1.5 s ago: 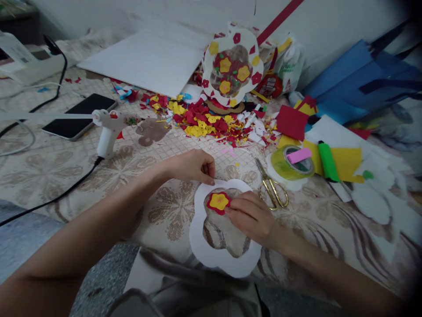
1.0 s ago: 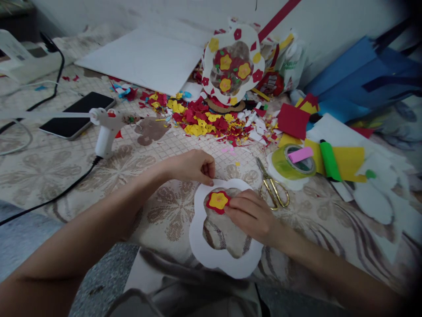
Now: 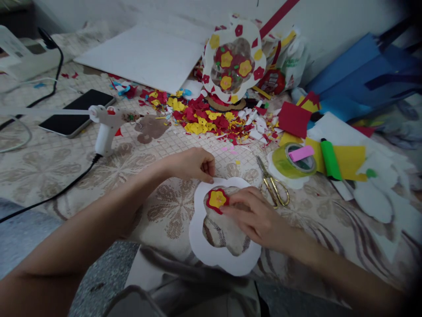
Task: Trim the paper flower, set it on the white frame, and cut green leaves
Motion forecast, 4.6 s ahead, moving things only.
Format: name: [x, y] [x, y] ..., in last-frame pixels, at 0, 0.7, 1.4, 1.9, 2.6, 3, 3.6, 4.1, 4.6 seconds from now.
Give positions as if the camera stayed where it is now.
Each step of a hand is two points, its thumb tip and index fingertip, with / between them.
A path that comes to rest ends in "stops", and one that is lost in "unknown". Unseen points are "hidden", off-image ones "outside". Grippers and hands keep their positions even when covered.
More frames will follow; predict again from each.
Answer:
left hand: [212, 183]/[212, 178] [212, 186]/[213, 176] [211, 171]/[212, 171] [214, 151]/[209, 156] [201, 99]/[223, 127] [182, 104]/[177, 114] [203, 140]/[205, 131] [214, 166]/[212, 164] [217, 180]/[218, 177]
right hand: [236, 213]/[220, 209] [238, 211]/[221, 208] [227, 198]/[212, 204] [243, 200]/[226, 200] [210, 138]/[212, 141] [229, 113]/[237, 128] [235, 144]/[233, 146] [263, 178]/[258, 178] [254, 192]/[253, 183]

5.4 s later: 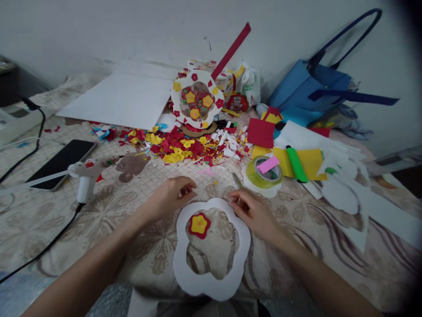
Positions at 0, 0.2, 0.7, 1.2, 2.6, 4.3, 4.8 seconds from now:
white flower-shaped frame: [212, 247] [212, 247] [212, 247] [212, 247] [211, 251] [190, 217] [190, 217]
left hand: [194, 194]/[197, 192] [195, 191]/[200, 186] [188, 197]/[200, 182] [187, 202]/[195, 183] [187, 213]/[188, 211] [147, 186]/[146, 188] [152, 196]/[159, 183]
right hand: [232, 204]/[229, 201] [224, 196]/[221, 191] [189, 166]/[194, 176] [186, 184]/[189, 181] [251, 208]/[247, 202] unknown

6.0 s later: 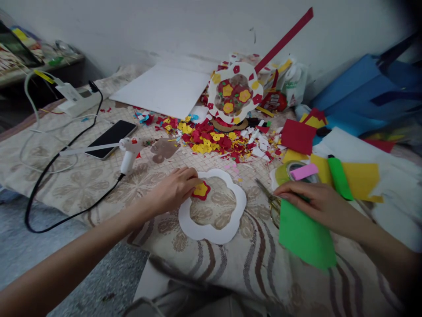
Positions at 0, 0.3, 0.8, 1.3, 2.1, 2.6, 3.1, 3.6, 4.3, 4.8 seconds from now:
green paper sheet: [305, 235] [291, 226] [262, 200] [222, 177] [227, 164] [237, 166] [261, 171] [276, 172] [268, 171] [263, 170]
left hand: [196, 187]/[202, 187] [197, 170]/[204, 163] [206, 165]/[218, 154] [200, 162]/[206, 156] [167, 189]/[177, 180] unknown
right hand: [282, 196]/[275, 197] [280, 190]/[274, 190] [228, 160]/[223, 153] [202, 139]/[206, 144] [209, 133]/[213, 135] [206, 140]/[211, 144] [251, 143]/[247, 141] [310, 134]/[283, 142] [299, 186]/[287, 188] [285, 212]/[290, 213]

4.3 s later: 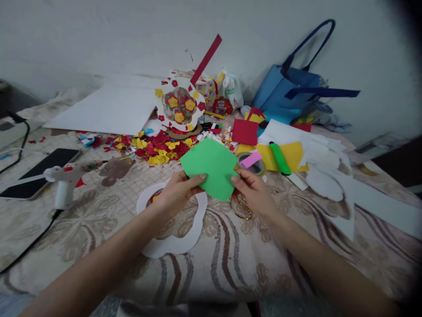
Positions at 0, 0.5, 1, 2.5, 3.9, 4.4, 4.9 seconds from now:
green paper sheet: [211, 167] [205, 168] [206, 178] [197, 160] [206, 168] stops
gold-handled scissors: [240, 201] [237, 195] [254, 173] [243, 200] [232, 210] stops
left hand: [206, 175]/[208, 169] [197, 168]/[199, 164] [199, 173]/[202, 170] [192, 164]/[194, 161] [201, 172]/[204, 168] stops
right hand: [235, 174]/[232, 178] [242, 201]/[247, 201] [243, 185]/[246, 182] [244, 215]/[229, 207] [227, 217]/[237, 227] stops

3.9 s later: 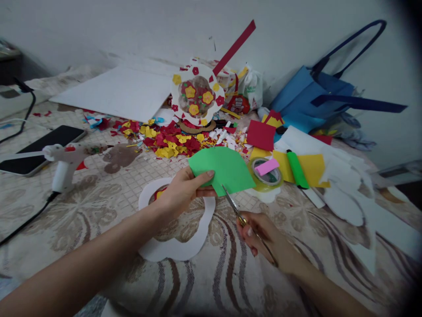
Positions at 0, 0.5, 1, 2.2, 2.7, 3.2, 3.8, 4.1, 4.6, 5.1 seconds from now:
green paper sheet: [222, 169] [221, 170] [220, 170] [218, 170] [214, 165] [238, 191] [251, 198] [250, 203] [253, 224] [248, 226]
gold-handled scissors: [243, 220] [241, 219] [240, 218] [240, 217] [243, 217] [270, 206] [302, 194] [303, 202] [305, 210] [263, 235]
left hand: [217, 173]/[219, 169] [217, 173]/[220, 169] [219, 174]/[221, 171] [219, 175]/[221, 173] [211, 170]/[213, 166] [225, 187]/[228, 187] [228, 218]/[236, 193] [233, 212]/[229, 211] [233, 207]/[226, 205] [235, 210]/[226, 208]
right hand: [241, 229]/[248, 240] [241, 224]/[246, 238] [238, 225]/[246, 238] [233, 226]/[244, 238] [245, 227]/[246, 238] unknown

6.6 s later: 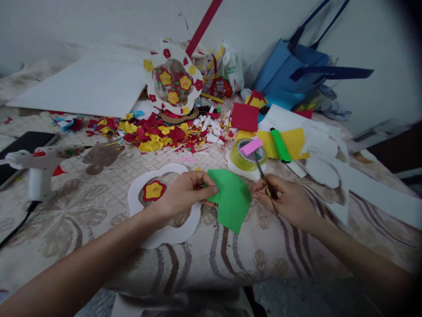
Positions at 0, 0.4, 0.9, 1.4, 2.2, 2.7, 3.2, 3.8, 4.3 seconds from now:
green paper sheet: [231, 198] [233, 200] [229, 198] [270, 185] [290, 185] stops
gold-handled scissors: [265, 181] [246, 175] [254, 165] [289, 160] [231, 165] [236, 165] [231, 173] [228, 190] [227, 193]
small green paper piece: hidden hidden hidden [206, 177] [220, 181] [215, 181] [215, 187] [203, 172] [203, 167]
left hand: [222, 191]/[214, 191] [222, 193]/[214, 191] [220, 190]/[213, 189] [210, 174]/[205, 177] [214, 187]/[219, 188] [213, 185]/[211, 180] [217, 186]/[215, 182] [205, 169]/[201, 172] [205, 169]/[202, 169]
right hand: [253, 193]/[260, 193] [251, 177]/[253, 178] [243, 172]/[246, 173] [278, 171]/[282, 172] [220, 172]/[222, 179] [223, 176]/[224, 177] [219, 183]/[221, 186] [227, 192]/[226, 203] [223, 199]/[231, 210]

